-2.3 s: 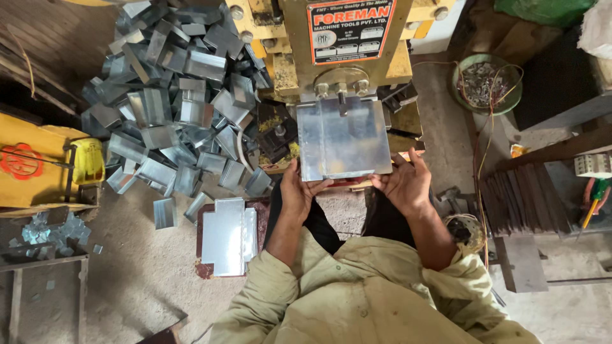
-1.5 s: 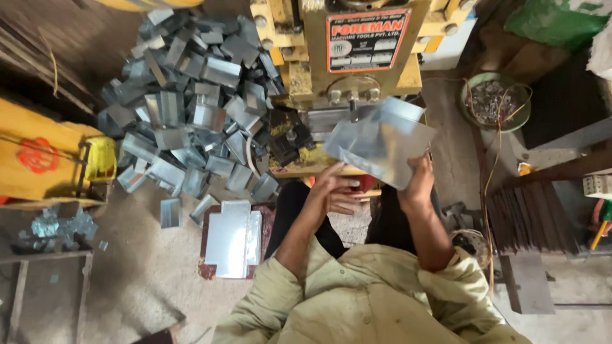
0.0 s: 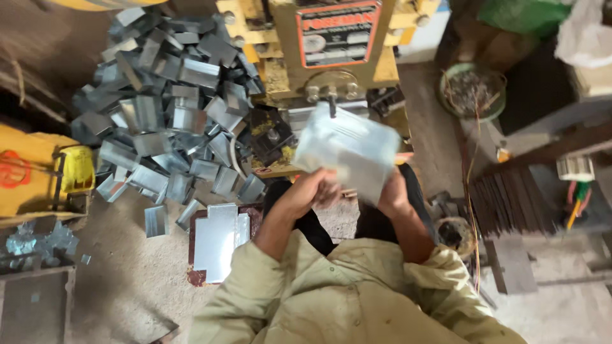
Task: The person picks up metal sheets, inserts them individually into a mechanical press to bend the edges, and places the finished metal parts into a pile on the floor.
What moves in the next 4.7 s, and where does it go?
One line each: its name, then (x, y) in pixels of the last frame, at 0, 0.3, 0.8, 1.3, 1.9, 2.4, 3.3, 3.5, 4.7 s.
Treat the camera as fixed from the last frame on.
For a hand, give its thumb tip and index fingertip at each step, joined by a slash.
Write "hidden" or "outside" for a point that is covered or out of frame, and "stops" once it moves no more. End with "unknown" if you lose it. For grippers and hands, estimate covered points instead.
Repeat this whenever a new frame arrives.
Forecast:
notched galvanized metal sheet: (346, 153) (332, 174) (331, 131) (332, 129) (340, 163) (240, 230) hidden hidden hidden
notched galvanized metal sheet: (218, 244) (218, 244) (218, 244) (218, 244) (218, 244) (218, 244) (206, 249) (207, 250) (209, 255)
left hand: (331, 170)/(332, 193) (277, 164)/(304, 170) (304, 156)/(302, 149) (307, 152)/(289, 137) (305, 186)/(305, 186) (229, 249)/(230, 246) (209, 262)/(180, 279) (230, 281)/(191, 286) (226, 302)/(197, 286)
right hand: (389, 166)/(361, 158) (374, 160)/(365, 144) (349, 151)/(365, 122) (352, 147)/(367, 125) (380, 159)/(392, 153) (288, 231)/(281, 222) (312, 222)/(309, 220) stops

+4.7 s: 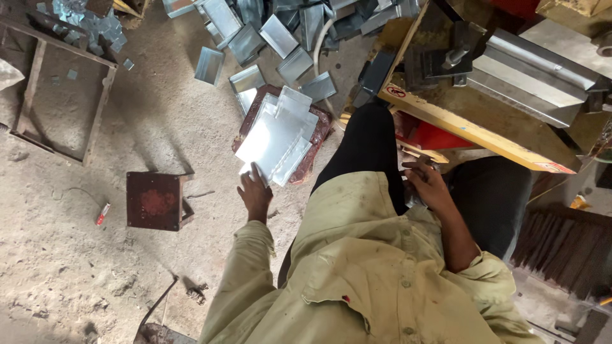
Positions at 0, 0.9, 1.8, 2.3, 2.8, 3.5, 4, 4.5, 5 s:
notched galvanized metal sheet: (273, 137) (275, 142) (271, 136) (276, 126) (277, 131) (271, 141) (270, 149) (290, 114) (488, 138)
left hand: (267, 187)/(250, 159) (292, 175)/(288, 152) (279, 148)/(273, 147) (279, 152)/(254, 132) (273, 176)/(244, 147) (267, 183)/(246, 158) (288, 180)/(281, 146) (259, 130)/(254, 107) (443, 124)/(447, 101)
right hand: (407, 171)/(403, 167) (407, 171)/(402, 165) (405, 170)/(400, 163) (407, 171)/(402, 165) (407, 174)/(403, 169) (406, 175)/(402, 168) (405, 175)/(403, 169) (409, 173)/(403, 163) (518, 190)/(514, 168)

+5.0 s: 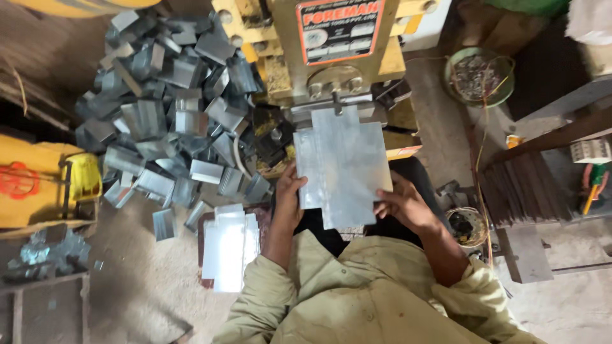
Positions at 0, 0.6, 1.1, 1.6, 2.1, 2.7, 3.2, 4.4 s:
notched galvanized metal sheet: (343, 167) (344, 146) (344, 145) (343, 132) (355, 141) (347, 141) (343, 138) (335, 138)
left hand: (305, 179)/(301, 161) (305, 157)/(308, 153) (296, 163)/(310, 170) (280, 165)/(310, 168) (318, 188)/(346, 168) (308, 169)/(312, 172) (300, 166)/(311, 167) (317, 175)/(314, 164)
right hand: (378, 192)/(372, 176) (401, 147)/(379, 153) (405, 146)/(376, 151) (419, 131)/(379, 144) (375, 211)/(360, 209) (405, 146)/(375, 152) (415, 134)/(373, 142) (346, 178)/(338, 178)

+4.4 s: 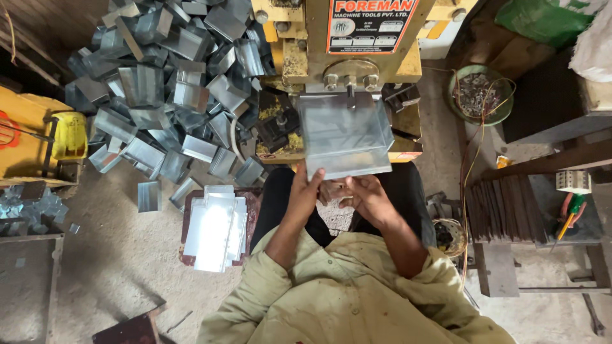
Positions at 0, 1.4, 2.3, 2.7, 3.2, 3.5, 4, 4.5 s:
notched galvanized metal sheet: (344, 137) (350, 127) (349, 123) (352, 125) (339, 177) (256, 203) hidden hidden
left hand: (321, 172)/(318, 160) (351, 151)/(355, 169) (318, 145)/(306, 122) (326, 146)/(297, 118) (304, 194)/(306, 193) (242, 228)/(234, 223) (161, 168)/(162, 160) (204, 258)/(208, 273)
right hand: (351, 179)/(342, 178) (391, 161)/(364, 163) (366, 145)/(387, 111) (365, 141)/(397, 106) (374, 179)/(382, 164) (313, 219)/(306, 208) (328, 215)/(322, 211) (324, 213)/(319, 212)

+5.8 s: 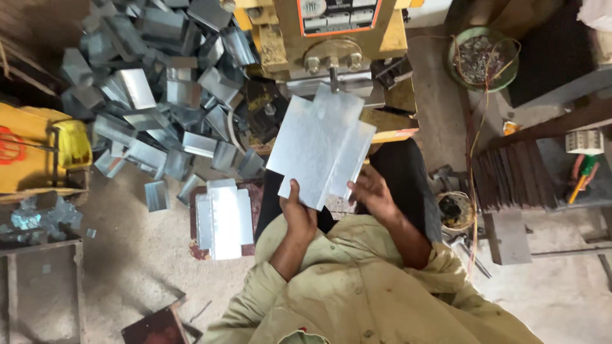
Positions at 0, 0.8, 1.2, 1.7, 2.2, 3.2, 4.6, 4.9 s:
notched galvanized metal sheet: (321, 146) (342, 124) (340, 123) (354, 114) (345, 134) (347, 105) (341, 104) (348, 105)
left hand: (295, 184)/(295, 173) (302, 151)/(308, 141) (283, 140)/(306, 144) (285, 142)/(318, 134) (317, 154)/(319, 141) (278, 140)/(305, 138) (337, 163)/(342, 157) (343, 116)/(352, 133)
right hand: (350, 185)/(349, 170) (384, 141)/(389, 119) (406, 122)/(387, 115) (400, 113)/(389, 111) (413, 152)/(407, 142) (424, 118)/(378, 122) (363, 145)/(352, 145) (389, 146)/(366, 151)

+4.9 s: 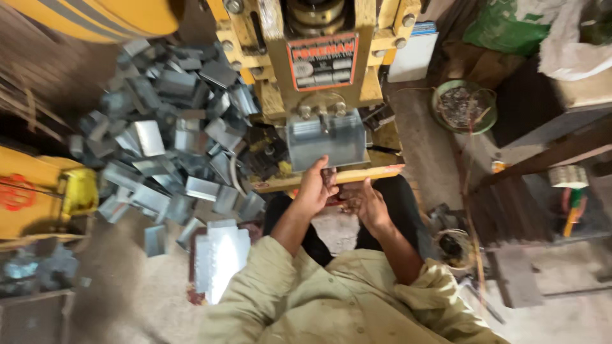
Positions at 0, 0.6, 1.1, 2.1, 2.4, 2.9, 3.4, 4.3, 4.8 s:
notched galvanized metal sheet: (326, 141) (326, 164) (320, 142) (327, 161) (290, 206) (115, 112) hidden hidden hidden
notched galvanized metal sheet: (223, 262) (223, 262) (223, 262) (223, 262) (223, 262) (223, 262) (203, 266) (203, 264) (207, 258)
left hand: (323, 152)/(331, 167) (257, 178)/(295, 170) (292, 170)/(288, 162) (295, 193)/(292, 181) (273, 223)/(269, 217) (172, 197)/(149, 174) (232, 292)/(184, 293) (223, 302)/(187, 291) (223, 282)/(184, 258)
right hand: (366, 178)/(346, 183) (360, 169)/(367, 139) (344, 168)/(360, 155) (370, 166)/(370, 156) (326, 200)/(330, 187) (290, 253)/(284, 246) (302, 241)/(297, 234) (306, 240)/(301, 232) (314, 234)/(313, 225)

